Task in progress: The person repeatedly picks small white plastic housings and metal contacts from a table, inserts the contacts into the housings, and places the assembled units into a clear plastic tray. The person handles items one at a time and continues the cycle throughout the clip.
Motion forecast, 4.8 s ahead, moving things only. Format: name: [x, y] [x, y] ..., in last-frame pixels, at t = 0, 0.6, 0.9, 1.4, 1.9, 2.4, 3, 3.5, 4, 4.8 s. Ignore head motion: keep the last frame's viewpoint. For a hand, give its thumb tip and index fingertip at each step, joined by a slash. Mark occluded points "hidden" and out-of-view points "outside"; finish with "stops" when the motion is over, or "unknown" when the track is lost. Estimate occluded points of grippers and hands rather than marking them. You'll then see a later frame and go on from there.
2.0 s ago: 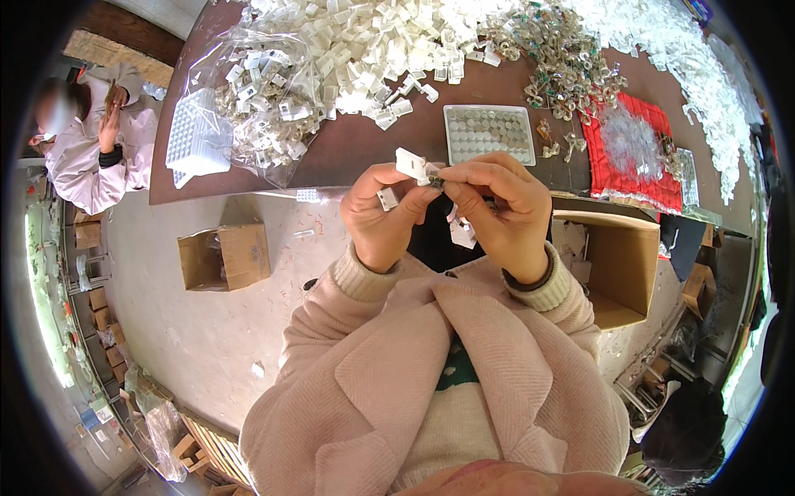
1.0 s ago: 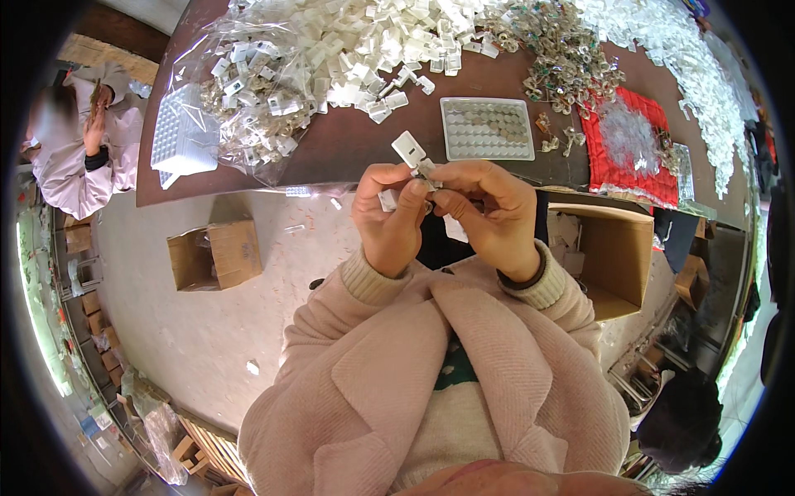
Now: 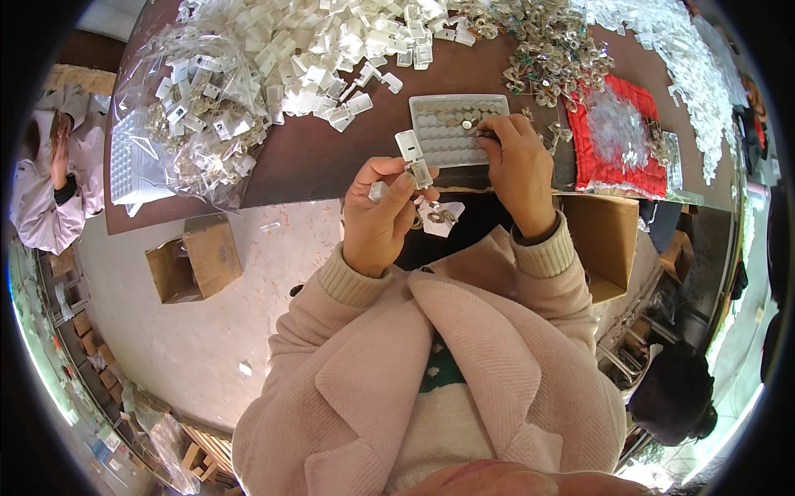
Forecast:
white hinged plastic housing: [414, 159] [426, 164] [428, 170] [425, 162] [420, 157] [416, 170] [427, 204] [411, 202] [453, 193] [465, 202]
small white plastic housing: [378, 191] [384, 196] [387, 196] [385, 190] [380, 185] [375, 199] [384, 216] hidden hidden [426, 207]
coiled LED wire with circuit board: [435, 216] [433, 219] [433, 221] [433, 219] [430, 214] [425, 230] [436, 251] [427, 258] [452, 244] [469, 236]
silver button cell: [478, 131] [433, 176] hidden hidden hidden hidden hidden hidden hidden hidden
silver button cell: hidden hidden hidden hidden [463, 135] [422, 183] hidden hidden hidden hidden
left hand: [399, 177]/[400, 163] [418, 183]/[418, 168] [419, 183]/[421, 169] [413, 176]/[417, 168] [407, 170]/[413, 163] [405, 187]/[409, 180] [401, 201]/[417, 195] [390, 190]/[415, 188] [437, 187]/[449, 198] [450, 197]/[457, 184]
right hand: [486, 139]/[487, 126] [449, 186]/[446, 171] [455, 186]/[448, 171] [471, 149]/[467, 134] [468, 140]/[466, 130] [441, 198]/[435, 182] [440, 200]/[442, 183] [436, 219]/[432, 211] [479, 217]/[480, 201] [529, 194]/[526, 180]

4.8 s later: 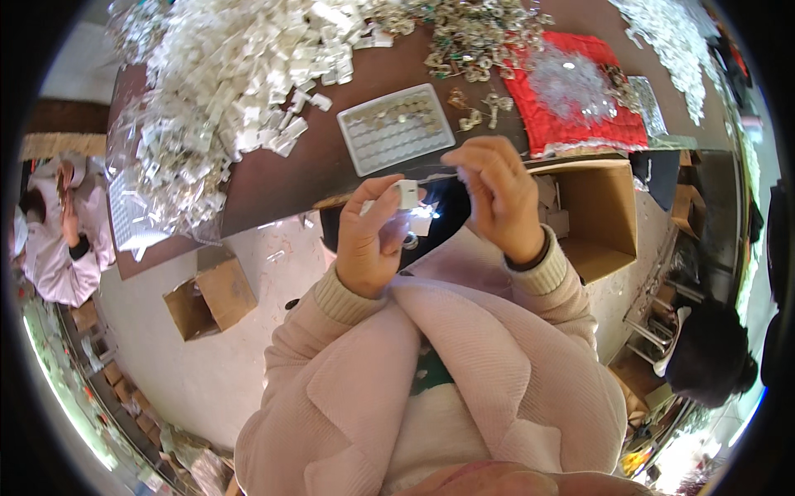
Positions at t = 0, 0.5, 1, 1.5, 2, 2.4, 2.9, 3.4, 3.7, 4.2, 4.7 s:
white hinged plastic housing: [405, 195] [394, 201] [394, 203] [373, 196] [376, 198] [379, 206] hidden hidden hidden hidden hidden
small white plastic housing: [368, 207] [355, 217] [354, 216] [360, 213] [360, 217] [350, 208] [320, 190] [290, 196] [287, 204] [299, 210] hidden
coiled LED wire with circuit board: [416, 227] [393, 239] [392, 230] [397, 223] [392, 240] [390, 237] [363, 224] hidden hidden hidden hidden
coiled LED wire with green circuit board: hidden hidden hidden hidden hidden [505, 56] [374, 160] [368, 170] [337, 165] stops
coiled LED wire with green circuit board: hidden hidden hidden hidden hidden [514, 49] [387, 120] [359, 128] [354, 186] [340, 197] [378, 194]
left hand: [387, 193]/[395, 179] [382, 201]/[384, 190] [382, 200]/[386, 190] [354, 183]/[381, 177] [359, 188]/[383, 186] [370, 192]/[383, 188] [346, 170]/[355, 144] [314, 171]/[303, 161] [317, 184]/[313, 174] [329, 188]/[332, 183] [292, 143]/[288, 138]
right hand: [469, 173]/[455, 158] [409, 206]/[392, 191] [424, 186]/[422, 177] [473, 93]/[479, 85] [489, 62]/[490, 52] [509, 52]/[504, 51] [405, 123]/[383, 118] [372, 128]/[350, 124] [349, 177]/[346, 166] [356, 194]/[332, 182] [384, 167]/[374, 161]

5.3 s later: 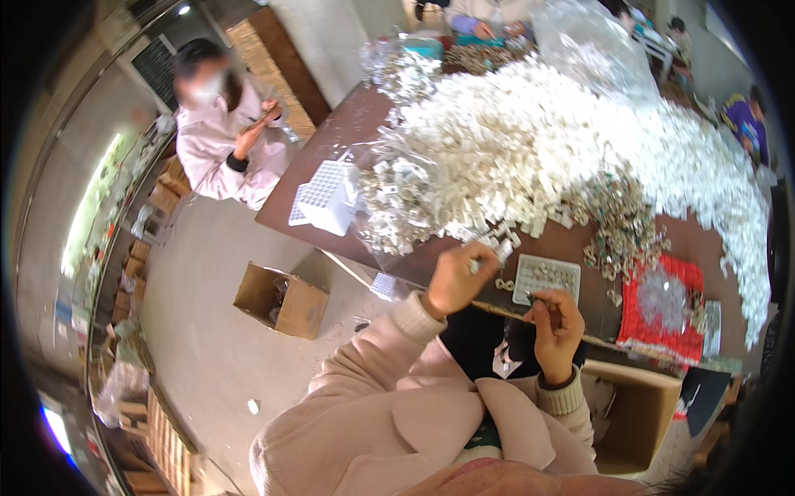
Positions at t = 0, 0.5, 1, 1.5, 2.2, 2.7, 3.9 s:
small white plastic housing: hidden hidden hidden [445, 327] [450, 325] [457, 327] [475, 306]
white hinged plastic housing: [501, 253] [514, 301] [500, 311] [477, 307] [478, 302] [485, 303] [504, 291]
coiled LED wire with green circuit board: [513, 337] [504, 339] [494, 342] [482, 344] [516, 346] [517, 346] [502, 328]
left hand: [494, 266]/[491, 260] [512, 304]/[518, 297] [497, 316]/[506, 303] [476, 331]/[471, 310] [481, 325]/[472, 308] [483, 321]/[473, 307] [492, 302]/[496, 294]
right hand: [538, 303]/[537, 295] [534, 306]/[535, 298] [517, 318]/[517, 310] [505, 333]/[505, 325] [491, 334]/[495, 316] [504, 328]/[509, 321] [543, 281]/[542, 267]

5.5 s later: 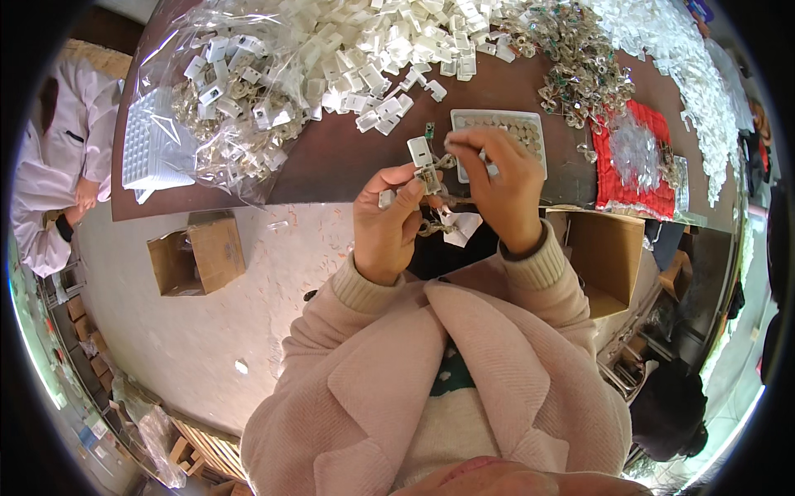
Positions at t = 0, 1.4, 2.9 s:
white hinged plastic housing: [424, 164] [445, 219] [476, 213]
coiled LED wire with green circuit board: [436, 223] [448, 267] [477, 257]
left hand: [410, 182]/[411, 168] [419, 205]/[435, 189] [459, 206]/[469, 195]
right hand: [459, 153]/[455, 139] [461, 237]/[461, 225] [611, 180]/[609, 166]

